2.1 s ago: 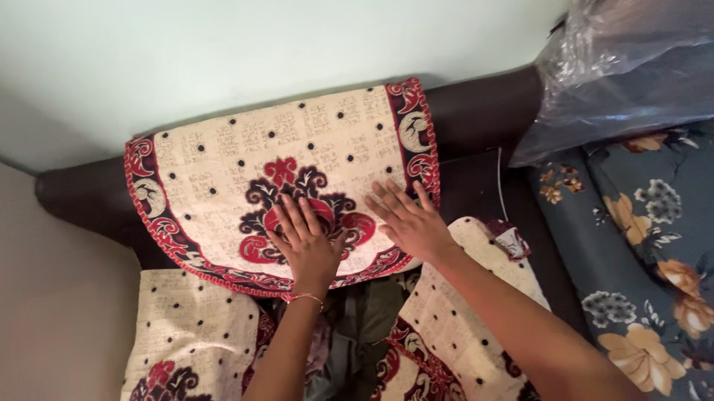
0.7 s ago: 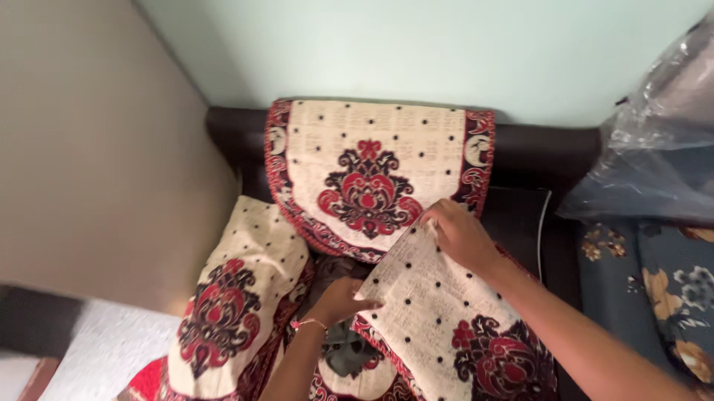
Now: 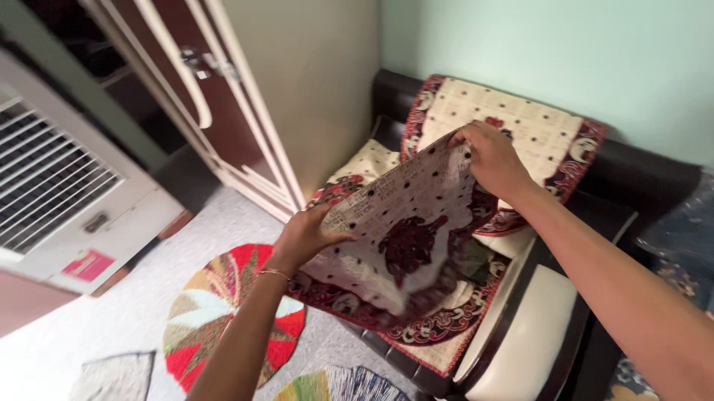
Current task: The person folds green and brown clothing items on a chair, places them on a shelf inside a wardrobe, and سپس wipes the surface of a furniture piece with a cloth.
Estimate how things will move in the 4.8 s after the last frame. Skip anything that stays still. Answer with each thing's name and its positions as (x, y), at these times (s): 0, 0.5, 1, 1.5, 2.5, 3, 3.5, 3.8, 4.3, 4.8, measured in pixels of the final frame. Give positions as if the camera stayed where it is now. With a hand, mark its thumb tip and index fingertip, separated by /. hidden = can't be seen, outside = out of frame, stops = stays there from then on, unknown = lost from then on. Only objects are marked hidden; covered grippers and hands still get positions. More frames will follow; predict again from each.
cream and red patterned cover: (390, 236) (160, 220) (113, 335) outside (30, 237) (113, 369) (57, 255) (130, 342) (105, 332) (126, 302)
left hand: (351, 239)/(336, 209) outside outside outside outside outside outside outside outside outside/(1, 315)
right hand: (480, 160)/(459, 147) (208, 78)/(194, 77) (185, 246)/(167, 250) (58, 110)/(18, 91) (148, 227)/(130, 229) (170, 227)/(156, 230) (176, 243)/(164, 243) (210, 245)/(199, 244) (192, 230)/(178, 229) (210, 219)/(209, 226)

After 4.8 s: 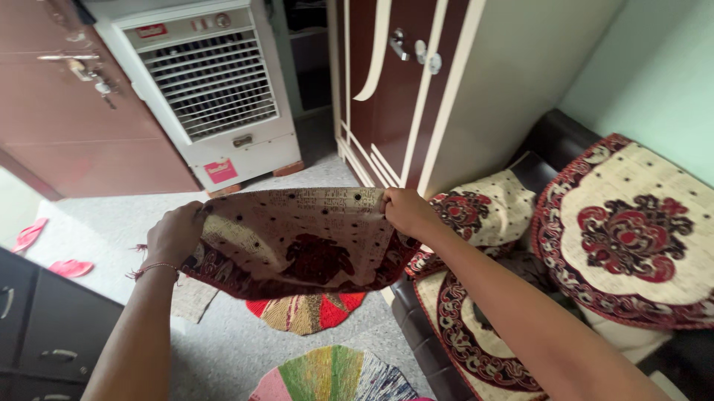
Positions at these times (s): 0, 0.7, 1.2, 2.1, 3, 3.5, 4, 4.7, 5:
cream and red patterned cover: (299, 245) (436, 266) (547, 278) (688, 333) outside outside outside outside outside
left hand: (204, 212)/(204, 209) (347, 185)/(352, 174) (455, 178)/(461, 173) (683, 208)/(675, 202) outside outside outside outside/(694, 386) (694, 371)/(678, 344)
right hand: (391, 206)/(384, 209) (552, 267)/(540, 271) (679, 330)/(660, 326) outside outside outside outside outside outside

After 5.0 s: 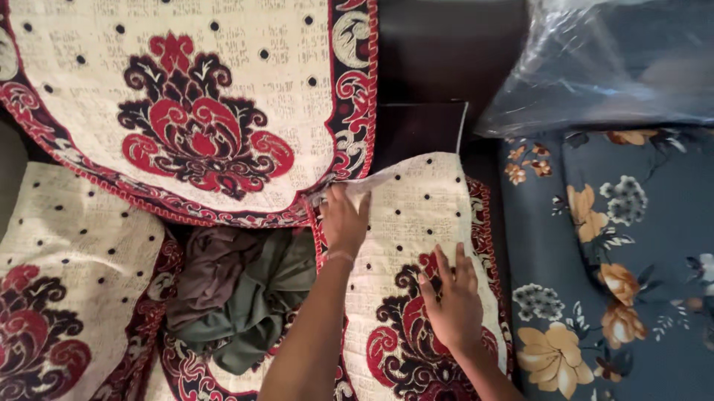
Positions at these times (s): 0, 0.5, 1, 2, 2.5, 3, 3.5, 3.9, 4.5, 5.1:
dark green garment: (257, 306) (257, 306) (257, 306) (131, 353) outside outside hidden hidden hidden hidden
brown garment: (210, 267) (210, 267) (210, 267) (35, 315) outside hidden hidden hidden hidden hidden
left hand: (371, 199)/(341, 185) (365, 260)/(357, 244) (254, 307)/(203, 261) (45, 383)/(59, 333) outside outside unknown
right hand: (419, 280)/(437, 247) (420, 280)/(437, 248) (413, 274)/(426, 244) (233, 356)/(245, 291) (17, 309)/outside unknown

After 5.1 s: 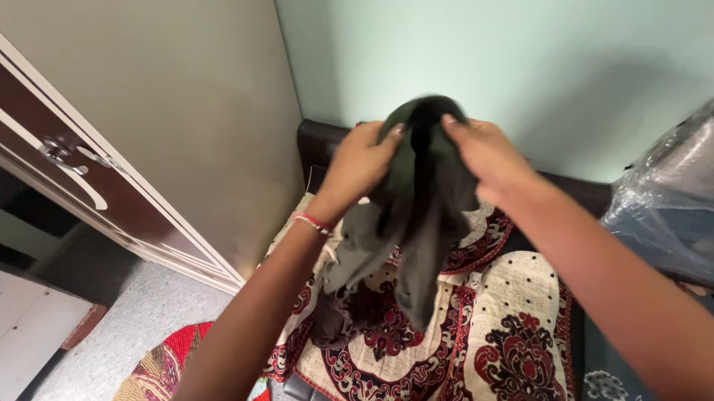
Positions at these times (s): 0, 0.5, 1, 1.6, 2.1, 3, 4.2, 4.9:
dark green garment: (411, 206) (395, 227) (422, 196) (438, 265) (380, 268) (397, 237) (384, 260) (378, 270)
left hand: (404, 130)/(390, 136) (417, 141)/(413, 120) (426, 285)/(420, 253) (360, 229)/(382, 232) (366, 228)/(381, 214) (369, 240)/(367, 219) (364, 237)/(369, 219) (349, 250)/(358, 232)
right hand: (445, 120)/(432, 132) (413, 167)/(404, 152) (419, 46)/(399, 41) (597, 322)/(564, 324) (418, 276)/(404, 168) (396, 195)/(386, 164) (406, 228)/(392, 220) (408, 270)/(428, 176)

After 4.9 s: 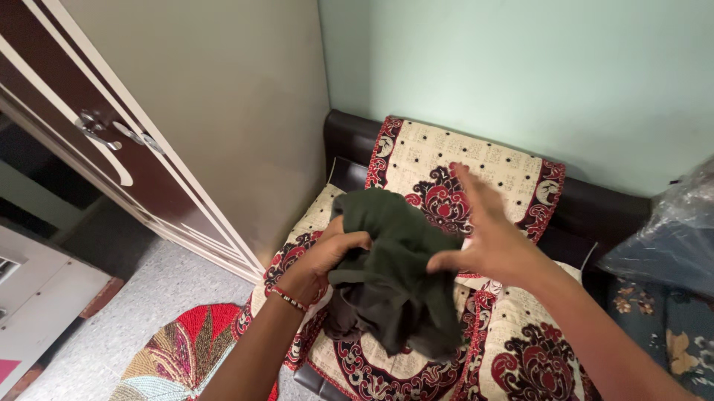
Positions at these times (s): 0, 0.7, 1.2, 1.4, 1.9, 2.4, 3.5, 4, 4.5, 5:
dark green garment: (396, 267) (396, 244) (389, 220) (406, 231) (382, 236) (359, 264) (283, 244) (57, 275) outside outside
left hand: (370, 244)/(379, 228) (324, 227)/(328, 220) (342, 262)/(378, 262) (359, 274)/(403, 284) (340, 248)/(369, 237) (324, 256)/(351, 248) (198, 255)/(239, 244) outside/(14, 296) outside outside
right hand: (427, 270)/(454, 177) (417, 225)/(419, 184) (427, 191)/(420, 143) (423, 188)/(424, 135) (376, 308)/(353, 254) (343, 266)/(344, 219) (307, 203)/(289, 212) (76, 214)/(68, 235) outside outside

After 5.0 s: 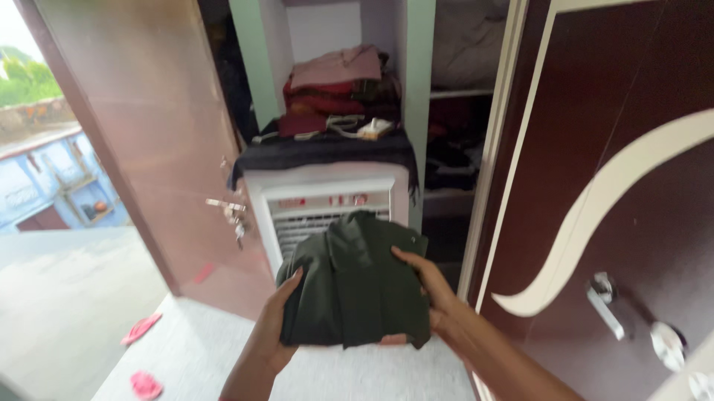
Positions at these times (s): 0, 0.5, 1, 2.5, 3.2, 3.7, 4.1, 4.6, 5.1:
dark green garment: (353, 282) (425, 229) (376, 165) (294, 123) (303, 137) (305, 136) (303, 132) (299, 120) (299, 120)
left hand: (297, 277)/(315, 277) (364, 226)/(379, 233) (334, 166)/(345, 171) (275, 130)/(282, 131) (285, 144)/(291, 145) (300, 137)/(296, 130) (303, 135)/(300, 131) (329, 115)/(323, 110) (379, 130)/(375, 122)
right hand: (395, 254)/(376, 267) (457, 205)/(438, 216) (405, 155)/(395, 164) (310, 116)/(302, 122) (321, 131)/(318, 139) (314, 135)/(314, 130) (314, 135)/(313, 130) (347, 114)/(351, 116) (390, 128)/(400, 121)

